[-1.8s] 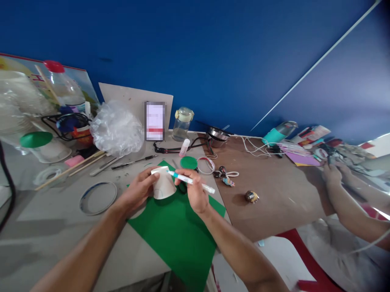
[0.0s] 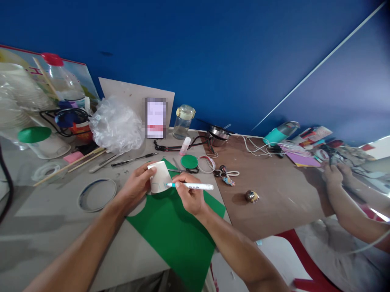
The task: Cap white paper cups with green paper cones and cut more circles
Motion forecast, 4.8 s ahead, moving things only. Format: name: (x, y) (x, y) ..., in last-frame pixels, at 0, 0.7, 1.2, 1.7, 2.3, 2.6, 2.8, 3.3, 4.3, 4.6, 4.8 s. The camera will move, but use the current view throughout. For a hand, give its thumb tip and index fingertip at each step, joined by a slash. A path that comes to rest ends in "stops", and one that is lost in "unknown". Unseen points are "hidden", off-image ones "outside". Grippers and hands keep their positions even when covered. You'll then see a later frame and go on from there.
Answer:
white paper cup: (160, 178) (161, 179) (157, 176) (155, 177) (167, 187) (169, 184) (168, 186) (158, 177) (159, 178) stops
white marker with teal band: (191, 186) (192, 182) (192, 179) (197, 174) (189, 175) (190, 176) (188, 178) (193, 182) stops
left hand: (160, 169)/(161, 165) (160, 169)/(163, 166) (153, 166)/(158, 162) (149, 165)/(156, 161) (163, 176)/(168, 168) (164, 175)/(168, 169) (166, 178)/(170, 171) (152, 167)/(157, 162) (153, 169)/(158, 163) stops
right hand: (177, 181)/(172, 187) (179, 176)/(174, 177) (179, 174)/(175, 176) (188, 168)/(180, 167) (172, 176)/(176, 164) (173, 176)/(179, 161) (170, 179)/(177, 163) (186, 175)/(172, 180) (181, 179)/(175, 186) (180, 180)/(173, 187) (180, 178)/(174, 184)

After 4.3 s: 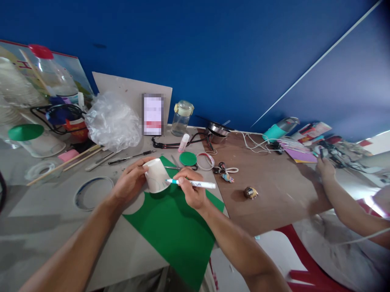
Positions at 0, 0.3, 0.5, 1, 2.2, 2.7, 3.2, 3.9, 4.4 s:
white paper cup: (157, 176) (157, 177) (157, 178) (157, 178) (164, 190) (167, 186) (157, 176) stops
white marker with teal band: (191, 183) (190, 184) (190, 182) (192, 177) (185, 173) (186, 176) (192, 179) (190, 185) (193, 184)
left hand: (151, 167)/(156, 160) (151, 167)/(156, 161) (152, 168)/(157, 162) (148, 168)/(157, 160) (159, 175)/(165, 166) (166, 180)/(169, 170) (152, 170)/(157, 159) stops
right hand: (179, 177)/(173, 184) (178, 178)/(171, 185) (178, 175)/(172, 182) (181, 170)/(176, 178) (169, 177)/(171, 162) (169, 177)/(174, 160) (192, 171)/(173, 176) (185, 177)/(171, 185) (188, 176)/(176, 187)

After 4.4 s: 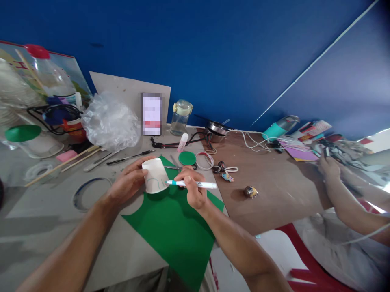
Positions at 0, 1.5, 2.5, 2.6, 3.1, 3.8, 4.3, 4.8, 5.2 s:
white paper cup: (155, 176) (144, 190) (158, 180) stops
white marker with teal band: (192, 184) (191, 169) (197, 168) (195, 172) (189, 180) (192, 176) stops
left hand: (149, 170)/(155, 159) (129, 173)/(155, 163) (151, 177)/(158, 163) (152, 177)/(159, 163) (154, 177)/(161, 164) (152, 178)/(159, 163) (150, 177)/(159, 163) (149, 177)/(158, 163) (151, 179)/(160, 165)
right hand: (186, 176)/(174, 187) (191, 162)/(176, 159) (194, 166)/(183, 160) (191, 169)/(179, 167) (179, 178)/(169, 177) (183, 172)/(174, 171) (182, 177)/(171, 177) stops

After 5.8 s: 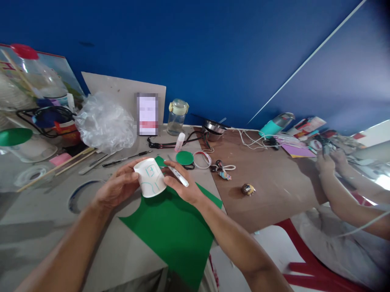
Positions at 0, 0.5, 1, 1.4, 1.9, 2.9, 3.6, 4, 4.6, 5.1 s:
white paper cup: (151, 178) (160, 168) (158, 172) (156, 173) (155, 175) (155, 177) (154, 177) (155, 178) (155, 180) (152, 177)
white marker with teal band: (177, 174) (179, 175) (171, 183) (182, 175) (186, 176) (187, 178) (188, 178) (190, 175) (189, 176) (178, 173)
left hand: (142, 174)/(152, 160) (144, 169)/(153, 158) (160, 176)/(157, 162) (159, 174)/(155, 161) (156, 175)/(158, 163) (154, 179)/(157, 164) (151, 178)/(156, 163) (151, 179)/(158, 164) (152, 180)/(158, 165) (147, 177)/(154, 161)
right hand: (163, 179)/(163, 164) (160, 182)/(171, 156) (158, 186)/(167, 161) (169, 178)/(173, 156) (182, 172)/(172, 169) (181, 174)/(173, 174) (181, 174)/(173, 176) (183, 171)/(175, 172) (182, 172)/(174, 174) (167, 177)/(165, 163)

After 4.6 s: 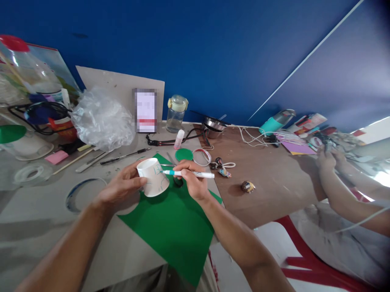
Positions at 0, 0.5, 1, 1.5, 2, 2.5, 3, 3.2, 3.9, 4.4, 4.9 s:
white paper cup: (153, 178) (150, 175) (159, 163) (153, 166) (153, 166) (153, 169) stops
white marker with teal band: (188, 174) (177, 171) (180, 170) (174, 174) (175, 172) (188, 169) (182, 176) (183, 177) (186, 173) (184, 175) (187, 172)
left hand: (150, 177)/(157, 163) (145, 175)/(152, 159) (148, 168)/(154, 154) (155, 170)/(153, 159) (157, 173)/(155, 160) (157, 177)/(155, 161) (159, 178)/(157, 164) stops
right hand: (181, 170)/(173, 172) (165, 174)/(164, 161) (160, 176)/(172, 155) (156, 183)/(166, 156) (155, 182)/(169, 156) (189, 170)/(175, 162) (180, 177)/(167, 171) (179, 175)/(168, 174) (182, 169)/(171, 170) (179, 173)/(167, 174) (185, 168)/(172, 170)

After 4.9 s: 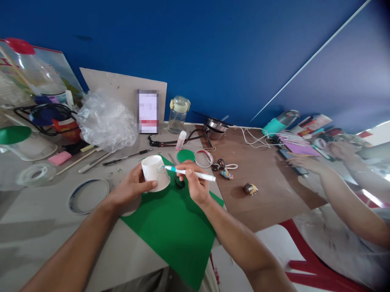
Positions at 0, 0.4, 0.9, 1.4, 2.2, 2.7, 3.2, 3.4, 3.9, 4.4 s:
white marker with teal band: (190, 174) (195, 165) (176, 176) (172, 179) (191, 175) stops
left hand: (160, 181)/(159, 167) (159, 181)/(158, 165) (155, 176)/(158, 161) (164, 174)/(157, 164) (161, 177)/(159, 166) (161, 178)/(159, 168) stops
right hand: (187, 170)/(174, 172) (194, 162)/(183, 152) (159, 181)/(164, 162) (155, 184)/(163, 163) (188, 170)/(174, 171) (185, 171)/(172, 171) (186, 170)/(173, 171) (186, 171)/(172, 172) (183, 173)/(171, 177) (186, 172)/(173, 174)

